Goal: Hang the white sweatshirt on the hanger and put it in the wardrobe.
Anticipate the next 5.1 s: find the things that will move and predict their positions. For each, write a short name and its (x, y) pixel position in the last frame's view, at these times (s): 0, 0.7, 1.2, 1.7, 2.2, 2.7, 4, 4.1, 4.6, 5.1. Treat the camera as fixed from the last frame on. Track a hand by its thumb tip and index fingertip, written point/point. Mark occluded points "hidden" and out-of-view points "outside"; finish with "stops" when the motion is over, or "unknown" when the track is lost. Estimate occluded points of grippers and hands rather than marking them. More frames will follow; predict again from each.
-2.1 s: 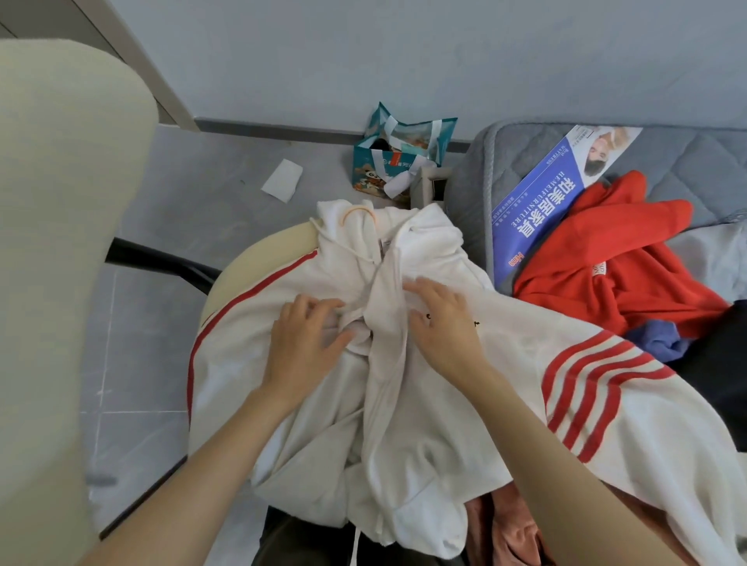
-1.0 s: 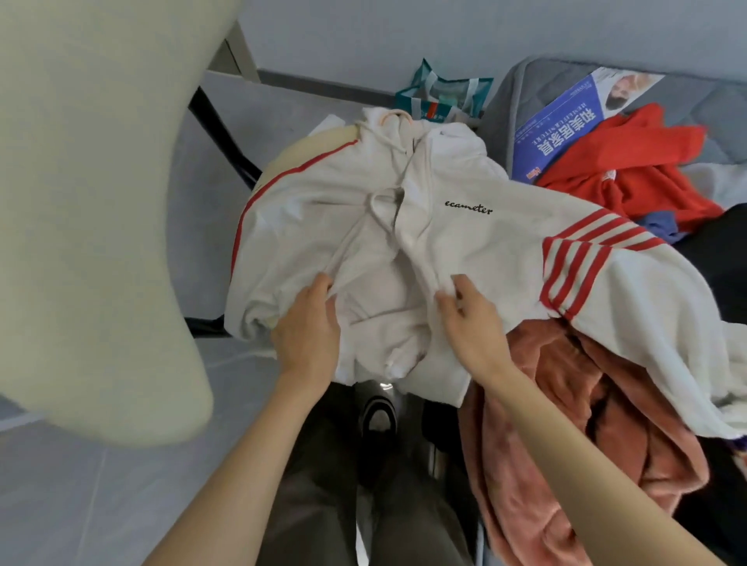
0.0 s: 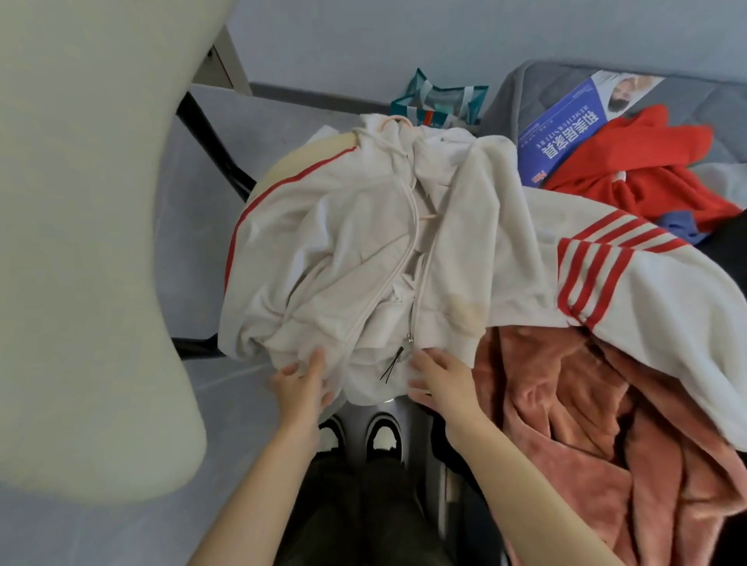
white zip sweatshirt with red stripes: (397, 251) (394, 257) (400, 266) (407, 275) (407, 274) (404, 273) (389, 274) (384, 275) (377, 297) (374, 297)
left hand: (321, 350)/(310, 364) (353, 335)/(344, 340) (385, 358)/(384, 356) (403, 351)/(401, 352) (410, 356)/(406, 355) (403, 373)/(398, 368) (385, 387)/(372, 385) (378, 389)/(365, 386) (365, 405)/(326, 406) (377, 399)/(367, 404)
right hand: (415, 352)/(411, 358) (393, 333)/(405, 350) (415, 367)/(411, 374) (418, 379)/(418, 391) (420, 380)/(423, 399) (411, 381)/(408, 387) (399, 371)/(398, 387) (388, 361)/(393, 373) (400, 362)/(415, 401) (386, 357)/(392, 392)

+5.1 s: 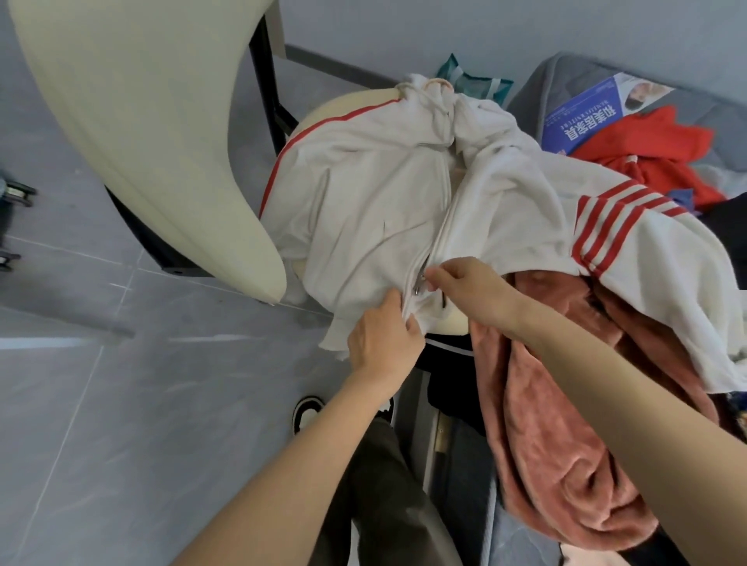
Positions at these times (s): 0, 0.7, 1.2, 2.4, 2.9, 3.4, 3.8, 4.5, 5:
white zip sweatshirt with red stripes: (423, 210) (415, 211) (417, 221) (469, 204) (465, 196) (474, 203) (492, 205) (449, 209) (475, 182)
pink plastic hanger: (440, 82) (440, 82) (440, 82) (440, 82) (440, 82) (440, 82) (440, 82) (443, 116) (497, 67)
left hand: (408, 309)/(401, 310) (432, 269)/(417, 278) (389, 355)/(382, 357) (453, 191)/(439, 210) (450, 202)/(438, 203) (481, 177)/(444, 193) (479, 178)/(468, 183) (431, 186)/(421, 196) (444, 163)/(430, 170)
right hand: (426, 265)/(428, 296) (441, 247)/(450, 281) (448, 195)/(446, 227) (462, 162)/(481, 175) (457, 142)/(474, 156) (479, 135)/(493, 142) (504, 100)/(513, 101) (459, 117)/(457, 122) (534, 67)/(532, 81)

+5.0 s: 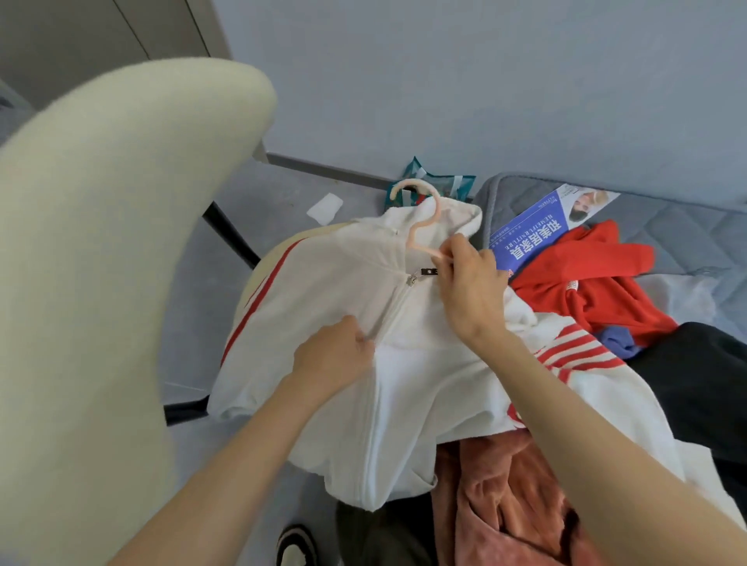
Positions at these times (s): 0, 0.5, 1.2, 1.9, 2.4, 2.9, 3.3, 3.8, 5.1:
white zip sweatshirt with red stripes: (397, 356) outside hidden hidden hidden hidden hidden hidden hidden
pink plastic hanger: (414, 239) (332, 464) hidden hidden hidden hidden hidden hidden hidden
left hand: (368, 336)/(359, 337) (252, 558)/(314, 454) unknown
right hand: (440, 252)/(443, 260) (392, 562)/(407, 550) unknown

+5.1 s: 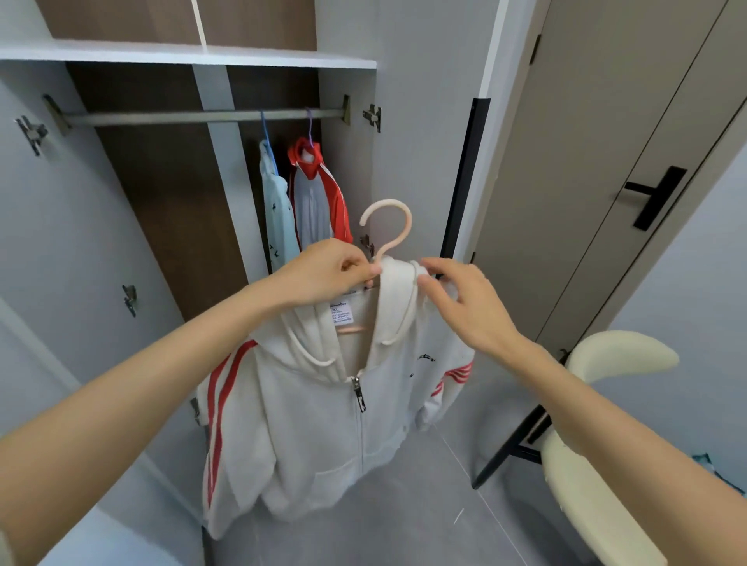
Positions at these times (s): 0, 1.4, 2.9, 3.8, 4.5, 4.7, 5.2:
white zip sweatshirt with red stripes: (344, 397) (373, 391) (447, 396) (442, 382) (397, 374) (384, 365) (358, 361)
pink plastic hanger: (377, 259) (376, 242) (477, 246) (445, 240) (416, 223) (393, 213) (342, 212)
left hand: (382, 265)/(369, 287) (297, 225)/(313, 229) (336, 267)/(339, 273) (433, 254)/(418, 265) (401, 227)/(399, 230) (379, 218)/(378, 221) (331, 217)/(336, 219)
right hand: (418, 275)/(415, 263) (392, 258)/(415, 271) (503, 263)/(512, 276) (469, 262)/(467, 264) (495, 295)/(502, 266) (498, 288)/(512, 295) (478, 272)/(501, 285)

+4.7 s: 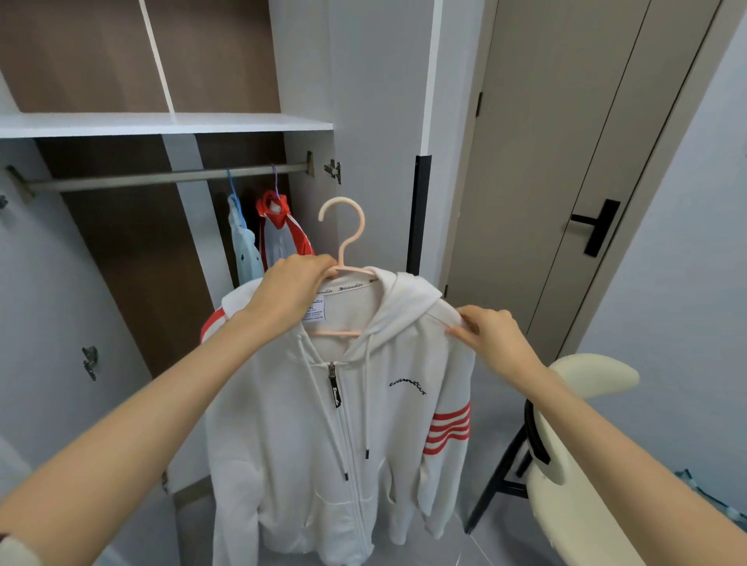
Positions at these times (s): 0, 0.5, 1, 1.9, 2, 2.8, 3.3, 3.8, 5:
white zip sweatshirt with red stripes: (344, 414) (314, 413) (290, 406) (216, 362) (220, 351) (186, 247) (171, 255) (189, 251) (210, 318)
pink plastic hanger: (342, 267) (294, 269) (255, 281) (210, 257) (208, 251) (173, 178) (172, 189) (175, 185) hidden
left hand: (331, 272)/(330, 274) (285, 274)/(290, 275) (242, 291)/(249, 289) (186, 254)/(192, 245) (181, 251)/(184, 244) (181, 198)/(176, 206) (182, 222)/(176, 223) (179, 211)/(173, 202) (401, 350)/(411, 333)
right hand: (449, 328)/(462, 334) (430, 315)/(449, 326) (425, 326)/(422, 330) (228, 270)/(229, 279) (224, 263)/(225, 269) (178, 193)/(176, 197) (185, 209)/(180, 210) (222, 213)/(217, 212) (457, 399)/(454, 393)

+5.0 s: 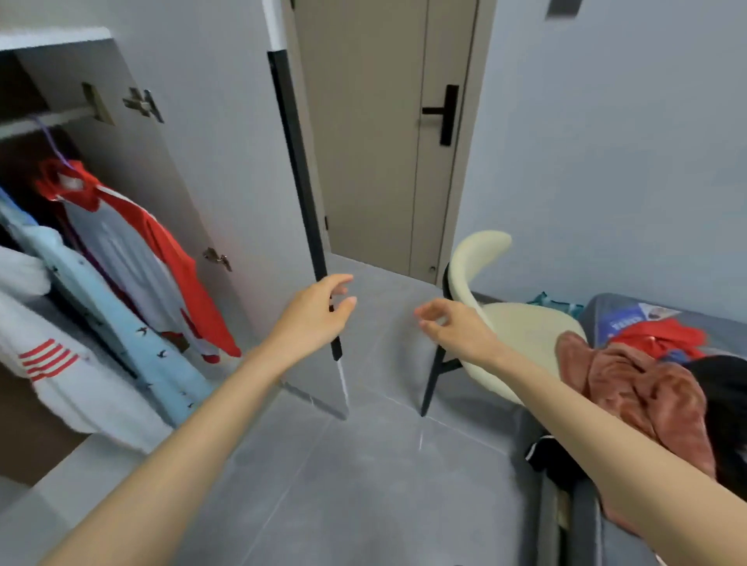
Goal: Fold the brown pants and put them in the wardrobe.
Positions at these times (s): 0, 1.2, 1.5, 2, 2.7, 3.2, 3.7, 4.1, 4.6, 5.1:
brown velour pants: (640, 403) (671, 391) (646, 407) (662, 387) (656, 406) (634, 394) (607, 354) (600, 363) (621, 329) (680, 302)
left hand: (352, 297)/(352, 275) (643, 345)/(643, 341) (641, 361)/(642, 357) (655, 368)/(654, 360) (631, 414)/(630, 394) (604, 406)/(614, 380) (569, 347)/(574, 335) (574, 373)/(555, 367) (615, 324)/(615, 317) (657, 359)/(646, 329)
right hand: (421, 321)/(414, 315) (698, 388)/(710, 384) (663, 385)/(687, 387) (701, 369)/(693, 362) (687, 462)/(700, 469) (646, 417)/(650, 424) (631, 386)/(623, 374) (604, 387)/(600, 369) (618, 341)/(616, 340) (683, 282)/(674, 267)

